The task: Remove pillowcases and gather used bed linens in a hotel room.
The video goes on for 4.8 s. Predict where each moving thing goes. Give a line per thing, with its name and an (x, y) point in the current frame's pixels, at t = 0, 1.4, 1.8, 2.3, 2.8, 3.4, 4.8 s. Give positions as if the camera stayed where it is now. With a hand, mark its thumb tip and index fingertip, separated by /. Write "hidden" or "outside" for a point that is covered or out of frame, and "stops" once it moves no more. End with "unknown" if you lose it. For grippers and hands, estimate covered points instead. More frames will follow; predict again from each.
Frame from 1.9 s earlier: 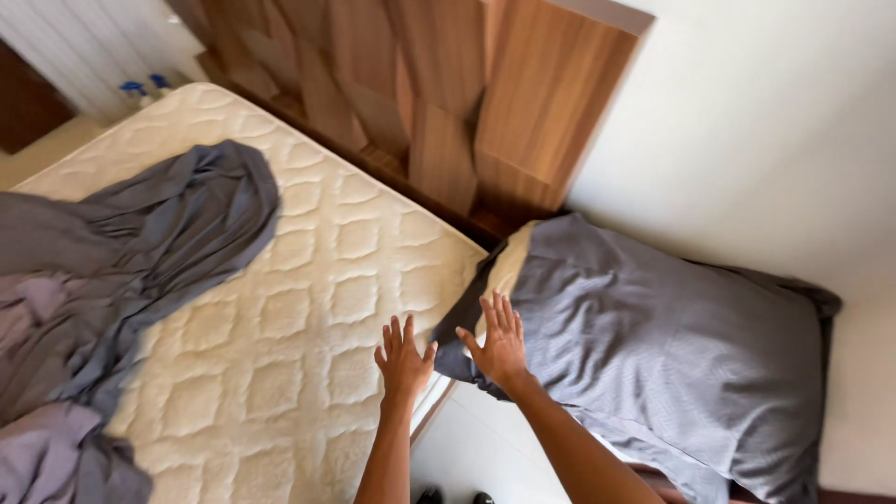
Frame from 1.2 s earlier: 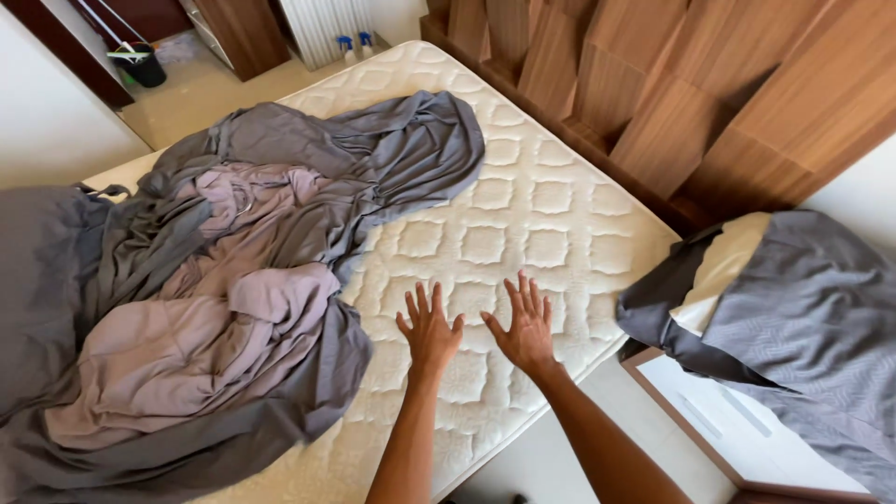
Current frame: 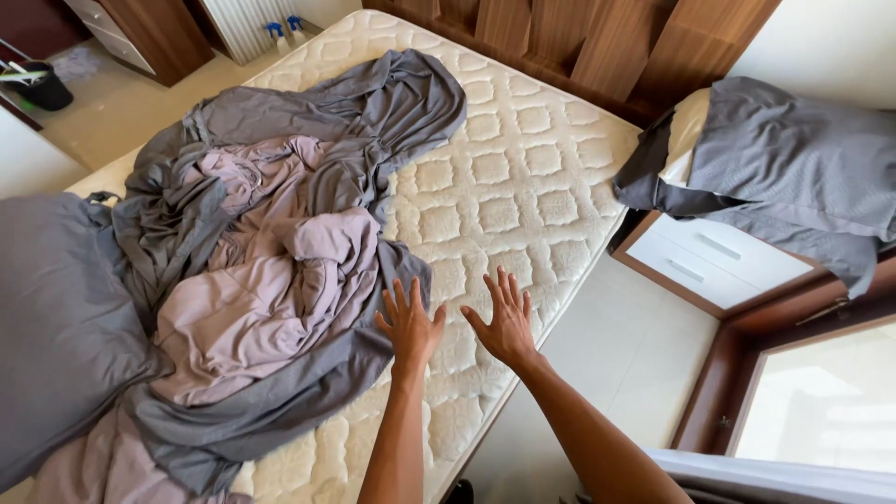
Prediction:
grey-cased pillow: (63, 329) (63, 329) (63, 329) (63, 329) (63, 329) (63, 329) (67, 460)
left hand: (444, 308)/(413, 279) outside outside outside outside outside outside
right hand: (462, 311)/(489, 275) outside outside outside outside outside outside

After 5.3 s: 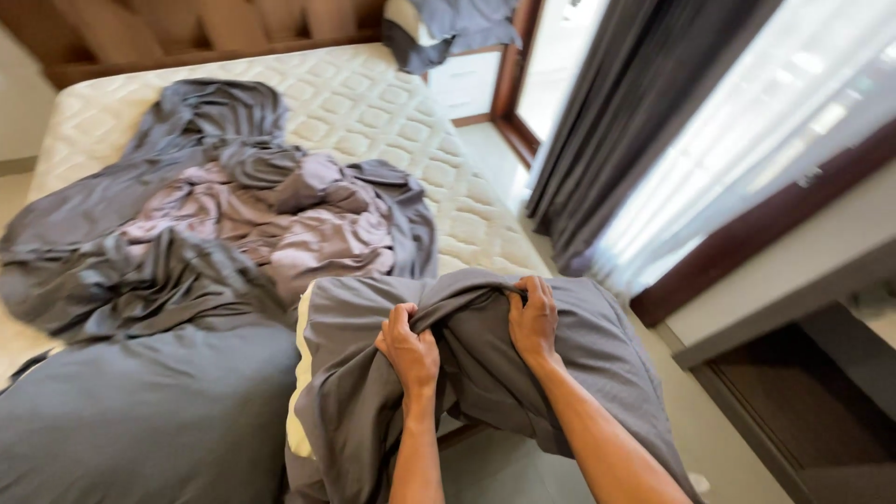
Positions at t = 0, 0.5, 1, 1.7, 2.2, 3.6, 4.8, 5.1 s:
grey-cased pillow: (476, 371) (552, 338) (586, 247) (593, 200) (533, 143) outside outside outside
left hand: (424, 323)/(417, 308) (541, 273)/(540, 260) (572, 209)/(571, 194) (553, 174)/(547, 169) (503, 112)/(500, 107) outside (444, 27)/(431, 25) (435, 47)/(418, 48)
right hand: (514, 291)/(520, 285) (612, 275)/(618, 278) (631, 208)/(637, 203) (596, 161)/(593, 161) (542, 108)/(542, 113) outside (459, 15)/(461, 5) (445, 27)/(443, 19)

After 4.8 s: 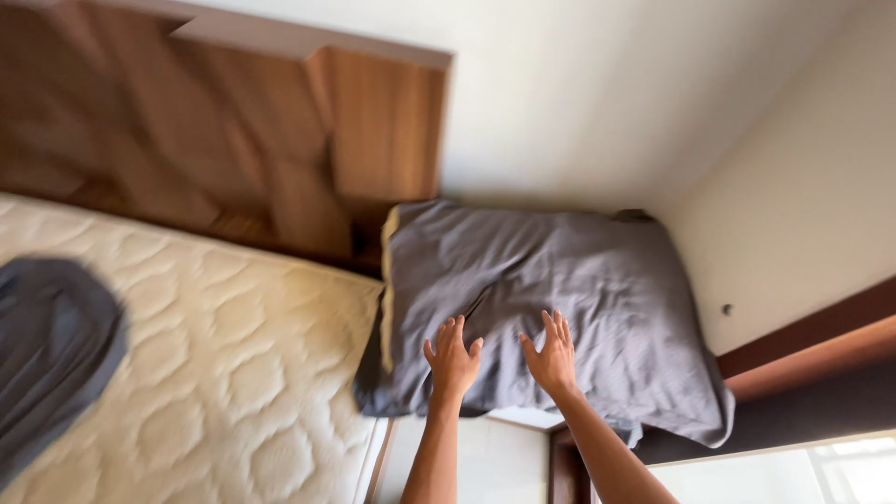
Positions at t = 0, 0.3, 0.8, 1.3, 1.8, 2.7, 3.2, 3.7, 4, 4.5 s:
left hand: (478, 344)/(458, 320) (401, 416)/(369, 396) outside/(251, 496) outside outside unknown
right hand: (522, 337)/(547, 310) (446, 388)/(466, 349) (329, 497)/(356, 437) outside outside unknown

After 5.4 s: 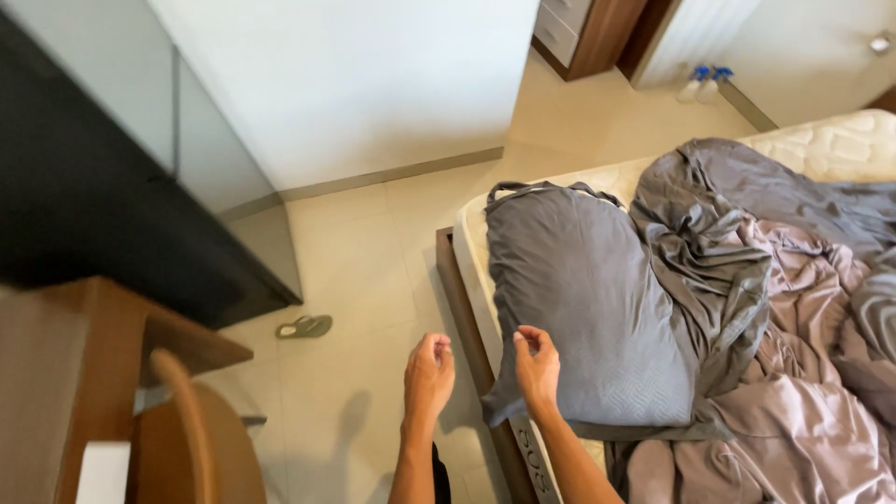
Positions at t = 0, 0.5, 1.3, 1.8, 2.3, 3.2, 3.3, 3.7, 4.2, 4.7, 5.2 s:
grey-cased pillow: (588, 301) (588, 301) (553, 289) (566, 323) (631, 489) outside outside outside outside outside outside
left hand: (442, 343)/(443, 339) (470, 289)/(466, 278) (492, 281)/(487, 271) (525, 310)/(537, 269) (569, 468)/(599, 459) outside outside outside outside outside outside
right hand: (520, 334)/(522, 330) (539, 315)/(582, 319) (555, 315)/(563, 316) (607, 332)/(617, 328) outside outside outside outside outside outside outside

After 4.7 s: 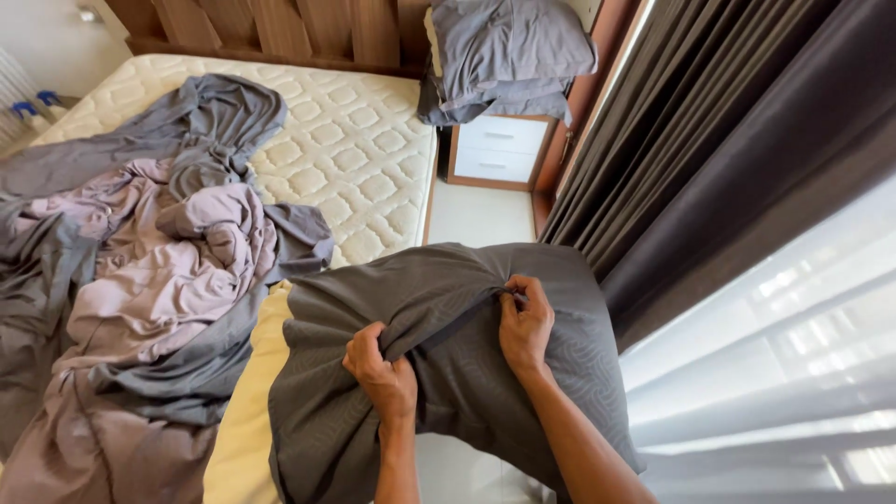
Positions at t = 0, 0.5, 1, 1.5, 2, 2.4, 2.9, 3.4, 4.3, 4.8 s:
grey-cased pillow: (427, 364) (464, 171) (467, 45) outside outside outside stops
left hand: (394, 336)/(388, 324) (424, 222)/(420, 208) (441, 127)/(442, 109) (473, 61)/(470, 50) outside (527, 52)/(518, 39) (493, 48)/(483, 39) (429, 92)/(413, 89) (395, 157)/(374, 146) (405, 186)/(382, 173)
right hand: (506, 290)/(508, 285) (517, 195)/(518, 191) (520, 108)/(523, 106) (540, 43)/(542, 40) outside (548, 43)/(559, 32) (489, 36)/(499, 20) (429, 79)/(426, 64) (397, 147)/(401, 127) (405, 172)/(411, 150)

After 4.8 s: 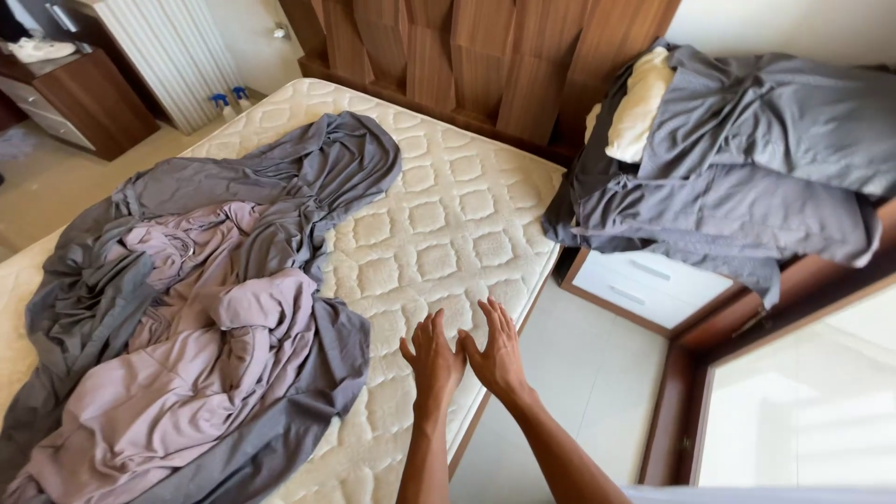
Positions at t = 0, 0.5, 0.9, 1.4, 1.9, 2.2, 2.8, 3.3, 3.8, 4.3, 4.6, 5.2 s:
mauve blanket: (189, 357) (189, 357) (189, 357) (189, 357) (189, 357) (189, 357) (189, 357) (189, 357) (125, 440) outside outside outside
left hand: (461, 340)/(439, 312) (383, 449)/(360, 415) outside outside outside outside outside outside outside outside outside outside
right hand: (460, 334)/(483, 301) (373, 457)/(402, 409) outside outside outside outside outside outside outside outside outside outside

